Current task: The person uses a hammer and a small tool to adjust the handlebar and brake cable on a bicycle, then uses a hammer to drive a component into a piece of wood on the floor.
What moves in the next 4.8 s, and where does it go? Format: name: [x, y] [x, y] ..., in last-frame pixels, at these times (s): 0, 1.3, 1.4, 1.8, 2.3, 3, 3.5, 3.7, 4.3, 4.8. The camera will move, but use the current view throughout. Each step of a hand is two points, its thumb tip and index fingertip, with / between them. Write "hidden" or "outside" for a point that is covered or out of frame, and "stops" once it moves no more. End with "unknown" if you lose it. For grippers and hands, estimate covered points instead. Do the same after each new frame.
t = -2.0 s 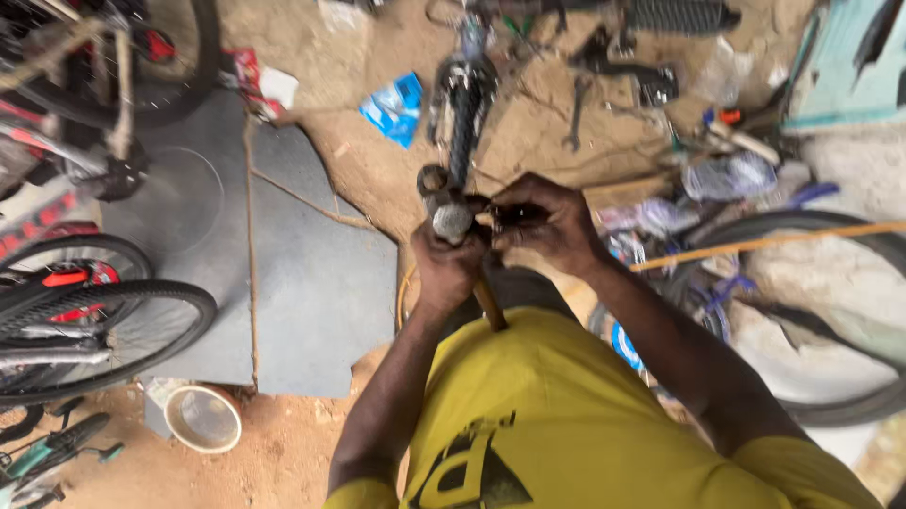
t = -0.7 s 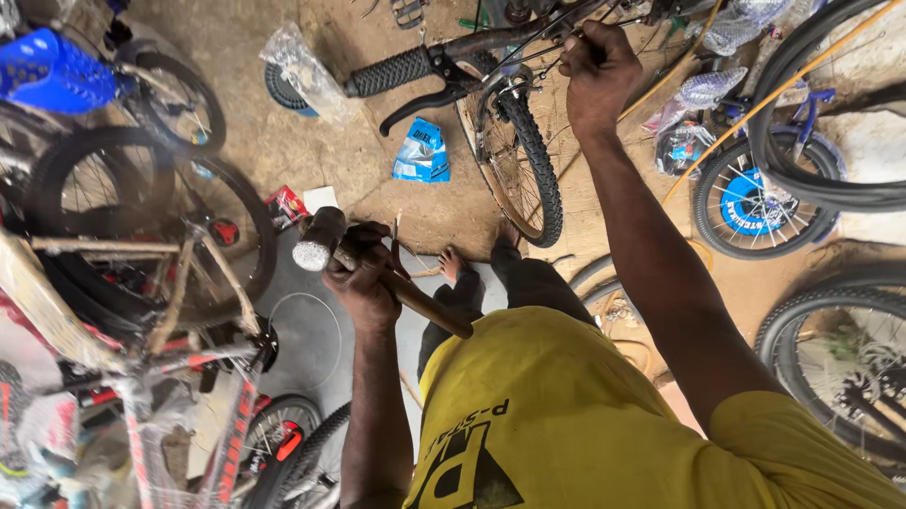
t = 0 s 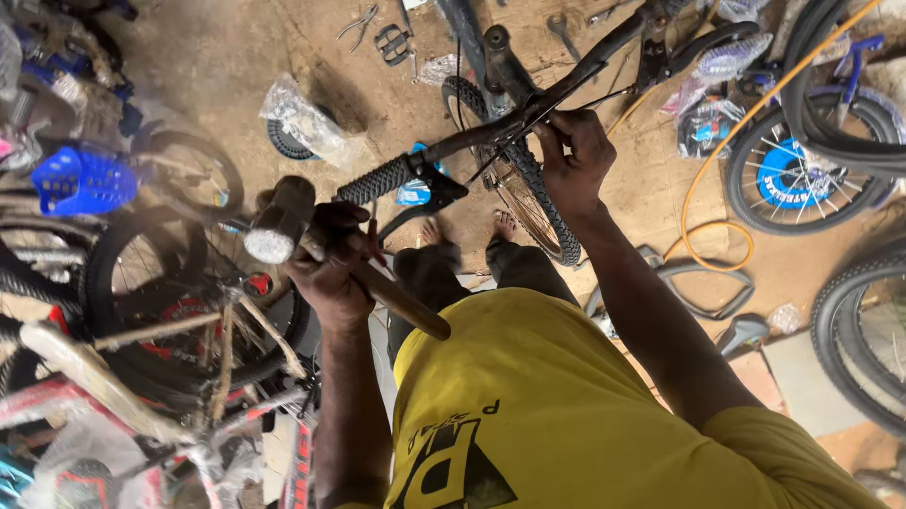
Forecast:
wooden-handled hammer: [337, 257] [408, 166] [407, 164] [400, 165] [401, 164] [420, 158] [455, 156] [516, 158] [598, 164] [588, 94]
red Y-shaped hex wrench: hidden [456, 177] [456, 175] [454, 173] [454, 174] [470, 174] [507, 171] [543, 175] [629, 185] [684, 192]
dark bicycle with black handlebar: [521, 113] [545, 96] [543, 95] [553, 95] [556, 103] [551, 96] [515, 74] stops
left hand: [350, 244]/[345, 218] [424, 146]/[431, 138] [423, 144]/[428, 138] [417, 142]/[421, 134] [421, 143]/[425, 135] [442, 143]/[446, 134] [494, 155]/[497, 139] [557, 167]/[558, 140] [630, 154]/[626, 151] [592, 131]/[610, 110]
right hand: [536, 122]/[552, 117] [578, 106]/[568, 133] [581, 108]/[568, 138] [576, 114]/[574, 132] [584, 114]/[585, 132] [578, 125]/[586, 123] [549, 160]/[565, 135] [528, 199]/[554, 147] [676, 241]/[684, 229] [693, 197]/[685, 180]

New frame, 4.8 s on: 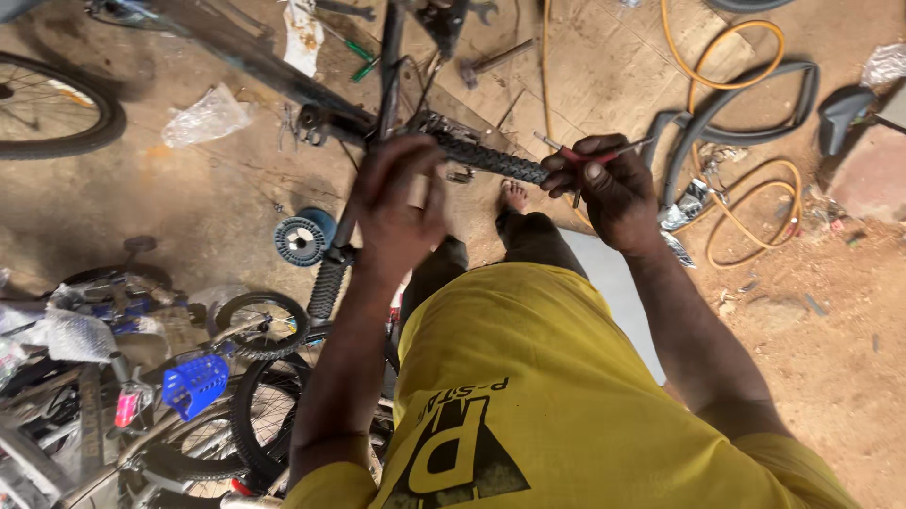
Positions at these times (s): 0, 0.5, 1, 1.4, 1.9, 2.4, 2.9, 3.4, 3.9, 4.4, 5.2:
red Y-shaped hex wrench: [583, 160] [507, 145] [480, 137] [476, 142] [497, 135] [483, 120] [476, 140] [470, 152] [478, 139] [479, 141] [498, 128]
dark bicycle with black handlebar: [364, 127] [398, 125] [404, 118] [406, 118] [405, 115] [405, 117] [404, 120] [408, 119] [408, 118] [410, 120] [416, 116]
left hand: [441, 170]/[437, 150] [418, 145]/[413, 96] [442, 134]/[434, 113] [442, 131]/[434, 112] [439, 132]/[433, 112] [443, 131]/[432, 113] [445, 135]/[439, 104] [449, 138]/[446, 123] [443, 130]/[430, 83] [436, 138]/[412, 78] [410, 110]/[405, 78]
right hand: [592, 163]/[581, 145] [508, 151]/[499, 132] [475, 144]/[465, 133] [475, 136]/[471, 132] [492, 138]/[499, 109] [475, 127]/[484, 99] [470, 152]/[469, 143] [482, 147]/[497, 124] [491, 141]/[503, 150] [496, 144]/[514, 144] [496, 129]/[517, 152]

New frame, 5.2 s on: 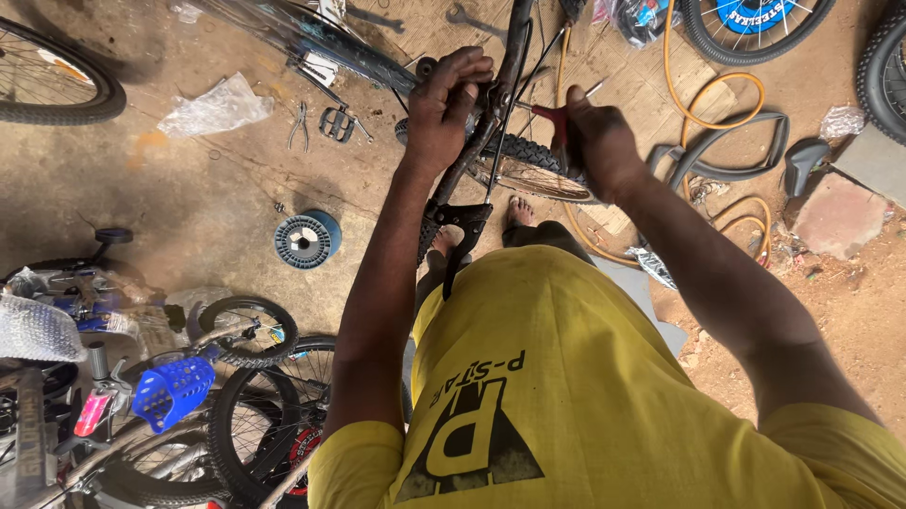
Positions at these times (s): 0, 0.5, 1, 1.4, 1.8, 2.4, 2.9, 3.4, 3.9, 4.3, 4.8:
red Y-shaped hex wrench: [559, 117] [551, 117] [551, 106] [548, 105] [527, 107] [544, 105] [555, 112] [558, 106] [549, 83] [566, 113] [569, 124]
left hand: [474, 89]/[479, 54] [468, 141]/[452, 131] [474, 146]/[461, 113] [475, 143]/[465, 114] [475, 144]/[464, 115] [476, 148]/[462, 114] [481, 143]/[467, 112] [487, 141]/[474, 109] [488, 147]/[475, 117] [488, 152]/[474, 116] [492, 155]/[483, 127]
right hand: [562, 116]/[570, 145] [540, 133]/[564, 111] [536, 114]/[535, 127] [547, 150]/[523, 141] [543, 121]/[516, 110] [529, 90]/[520, 95] [553, 112]/[566, 86] [543, 109]/[540, 90] [531, 105]/[526, 79] [559, 90]/[589, 62] [567, 150]/[577, 114]

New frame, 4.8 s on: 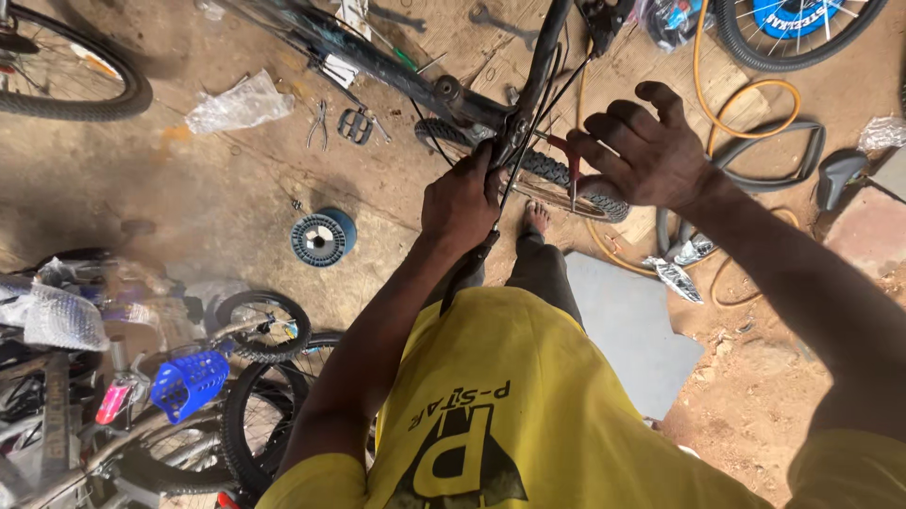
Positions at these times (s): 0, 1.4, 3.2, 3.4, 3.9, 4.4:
red Y-shaped hex wrench: [572, 150] hidden [495, 242] [495, 242] [495, 242] [420, 267]
dark bicycle with black handlebar: [494, 119] [510, 133] [458, 149] [470, 151] [462, 162] [367, 221]
left hand: [499, 171]/[491, 142] [718, 201]/[747, 162] [355, 220]/[358, 242] [371, 225]/[372, 242] [356, 228]/[358, 245] [384, 333]/[372, 304]
right hand: [572, 171]/[582, 135] [588, 188]/[543, 164] unknown

